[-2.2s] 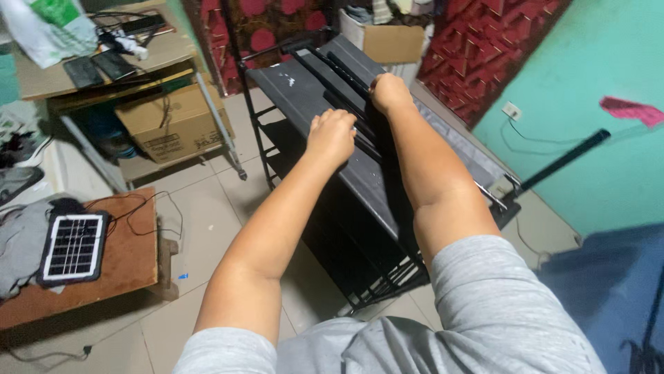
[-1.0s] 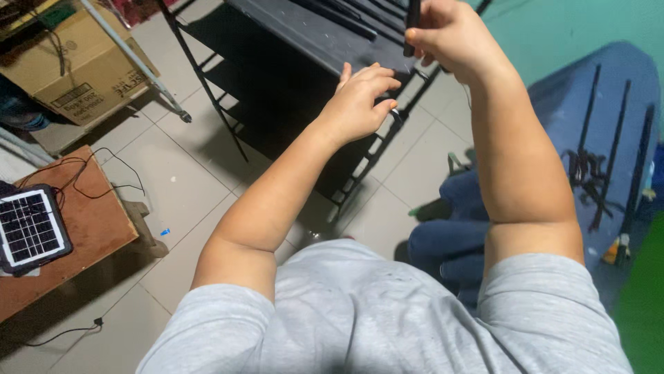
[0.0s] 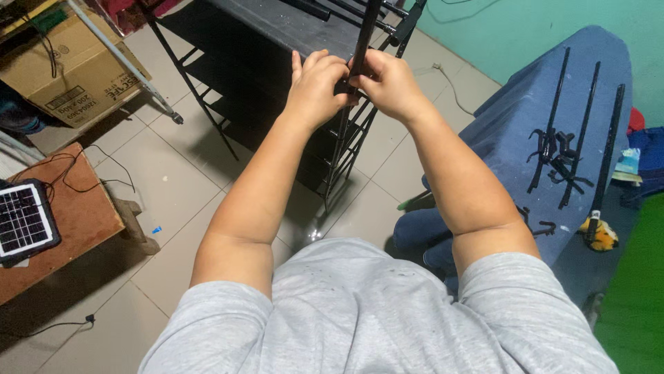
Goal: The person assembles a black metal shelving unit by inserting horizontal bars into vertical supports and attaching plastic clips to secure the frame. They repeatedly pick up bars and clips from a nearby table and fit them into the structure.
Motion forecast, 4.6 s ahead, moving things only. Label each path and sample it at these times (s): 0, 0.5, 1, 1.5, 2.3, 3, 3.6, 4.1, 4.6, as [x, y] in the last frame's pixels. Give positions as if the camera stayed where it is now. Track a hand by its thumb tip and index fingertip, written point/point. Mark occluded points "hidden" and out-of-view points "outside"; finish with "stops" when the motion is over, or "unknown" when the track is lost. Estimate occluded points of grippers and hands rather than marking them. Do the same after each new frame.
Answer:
short black metal tube: [365, 36] [363, 42] [362, 41] [387, 47] stops
black double-bar rail: [351, 9] [351, 9] [351, 9] [351, 9] outside outside outside outside outside
left hand: [355, 107]/[350, 78] [355, 105]/[355, 83] [356, 111]/[354, 81] [309, 48]/[305, 28] outside outside outside outside outside
right hand: [357, 79]/[353, 65] [348, 85]/[354, 64] [356, 69]/[355, 63] [420, 12]/[425, 24] [473, 16]/[480, 14] outside outside outside outside

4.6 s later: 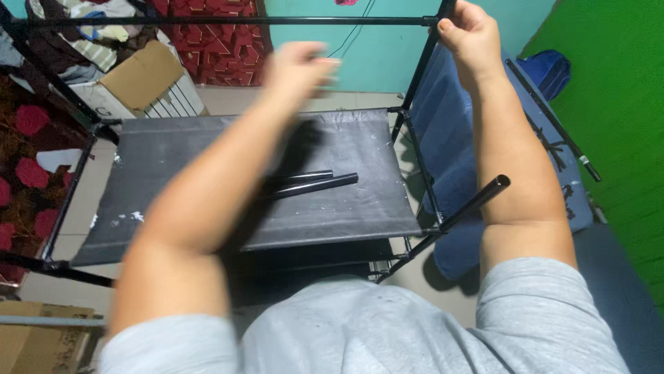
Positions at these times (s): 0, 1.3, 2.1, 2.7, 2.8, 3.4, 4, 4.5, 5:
black double-bar rail: [228, 20] [316, 21] [264, 29] [247, 34] [222, 31] [224, 30] [234, 23] [232, 25] [227, 32]
left hand: [322, 68]/[315, 55] [411, 39]/[403, 45] [186, 52]/[164, 42] [89, 53]/[66, 51] [92, 51]/[70, 47] [89, 52]/[83, 40] [101, 53]/[91, 45] [104, 54]/[95, 48] [85, 39]/[72, 34]
right hand: [441, 24]/[439, 7] [435, 49]/[436, 33] [452, 23]/[453, 23] [206, 58]/[210, 46] [167, 64]/[168, 49] [121, 53]/[109, 41] [90, 36]/[86, 24] [84, 39]/[79, 26] [109, 61]/[91, 48]

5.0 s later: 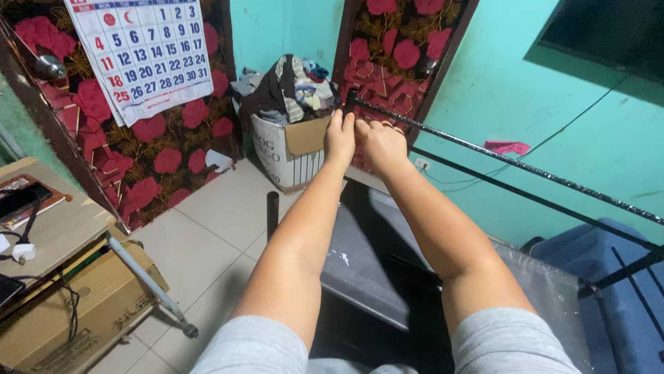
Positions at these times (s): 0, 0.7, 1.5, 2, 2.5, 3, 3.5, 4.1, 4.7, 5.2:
black double-bar rail: [490, 166] [495, 172] [551, 219] [551, 219] hidden hidden hidden hidden hidden hidden
left hand: [350, 115]/[340, 107] [346, 119]/[335, 114] [461, 204]/[441, 191] outside/[592, 349] outside outside outside outside outside outside
right hand: [365, 139]/[361, 127] [390, 155]/[390, 131] [490, 255]/[479, 230] outside outside outside outside outside outside outside

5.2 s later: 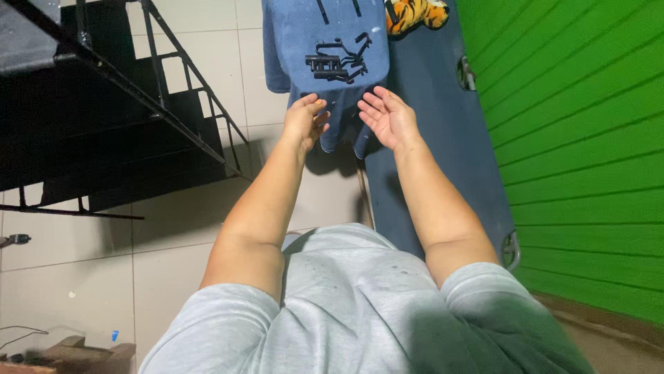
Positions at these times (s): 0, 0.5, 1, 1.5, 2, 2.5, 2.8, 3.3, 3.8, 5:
black plastic pipe connector: [325, 61] [325, 61] [325, 61] [325, 61] [325, 61] [325, 61] [325, 61] [325, 61] [360, 61] [349, 41]
black plastic pipe connector: [330, 74] [330, 74] [330, 74] [330, 74] [330, 74] [330, 74] [330, 74] [330, 74] [373, 56] [373, 22]
left hand: [321, 102]/[316, 95] [331, 73]/[326, 69] [339, 36]/[333, 34] [344, 34]/[338, 32] [340, 38]/[332, 37] [342, 48]/[334, 45] [347, 53]/[338, 40] [357, 69]/[358, 46] [355, 71]/[353, 58] [359, 49]/[353, 34]
right hand: [387, 93]/[376, 89] [393, 63]/[391, 58] [409, 21]/[408, 19] [403, 21]/[400, 19] [407, 19]/[403, 19] [406, 21]/[403, 21] [396, 32]/[395, 29] [376, 68]/[372, 56] [375, 67]/[373, 56] [364, 31]/[362, 26]

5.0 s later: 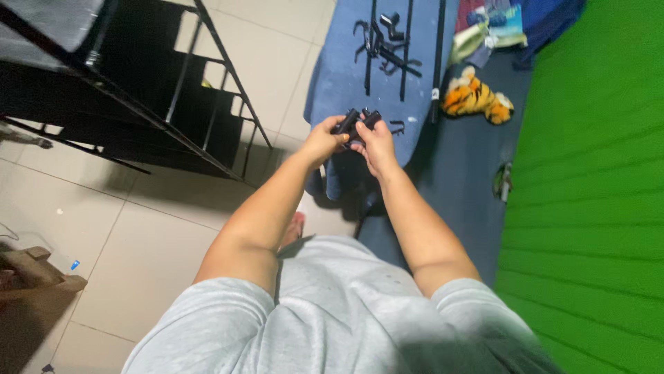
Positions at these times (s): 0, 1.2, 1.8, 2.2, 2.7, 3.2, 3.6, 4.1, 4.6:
black plastic pipe connector: [347, 123] [168, 89] [108, 28] [245, 76] outside outside outside outside outside
black plastic pipe connector: [367, 123] [240, 69] [203, 11] [301, 74] outside outside outside outside outside
left hand: [349, 137]/[351, 120] [147, 129]/[149, 93] [106, 68]/[97, 43] [238, 105]/[242, 85] outside outside outside outside outside
right hand: [359, 124]/[361, 117] [175, 106]/[184, 60] [129, 44]/outside [248, 93]/[257, 61] outside outside outside outside outside

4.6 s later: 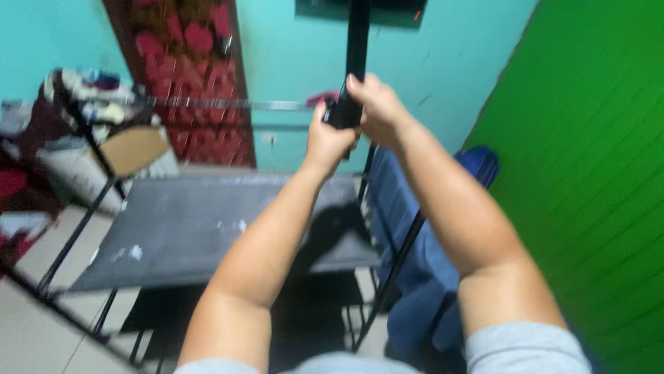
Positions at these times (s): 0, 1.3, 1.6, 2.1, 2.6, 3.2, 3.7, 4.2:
short black metal tube: [360, 52] [401, 39] [392, 48] [384, 61] [377, 73] stops
short black metal tube: [352, 78] [357, 59] [357, 54] [351, 63] [314, 42] [156, 18] [130, 23] [144, 24]
black plastic pipe connector: [330, 112] [347, 93] [345, 93] [338, 96] [297, 81] [127, 52] [28, 71] [74, 91]
black plastic pipe connector: [341, 110] [359, 94] [358, 94] [351, 96] [312, 82] [143, 50] [45, 71] [91, 90]
left hand: [360, 128]/[341, 107] [368, 110]/[359, 98] [366, 110]/[358, 95] [358, 114]/[350, 99] [323, 103]/[311, 86] [164, 78]/[143, 60] [66, 95]/[47, 79] [108, 111]/[104, 95]
right hand: [352, 81]/[348, 86] [382, 88]/[380, 80] [377, 99]/[377, 95] [370, 110]/[377, 116] [333, 118]/[337, 113] [156, 102]/[156, 88] [84, 92]/[91, 85] [98, 84]/[100, 77]

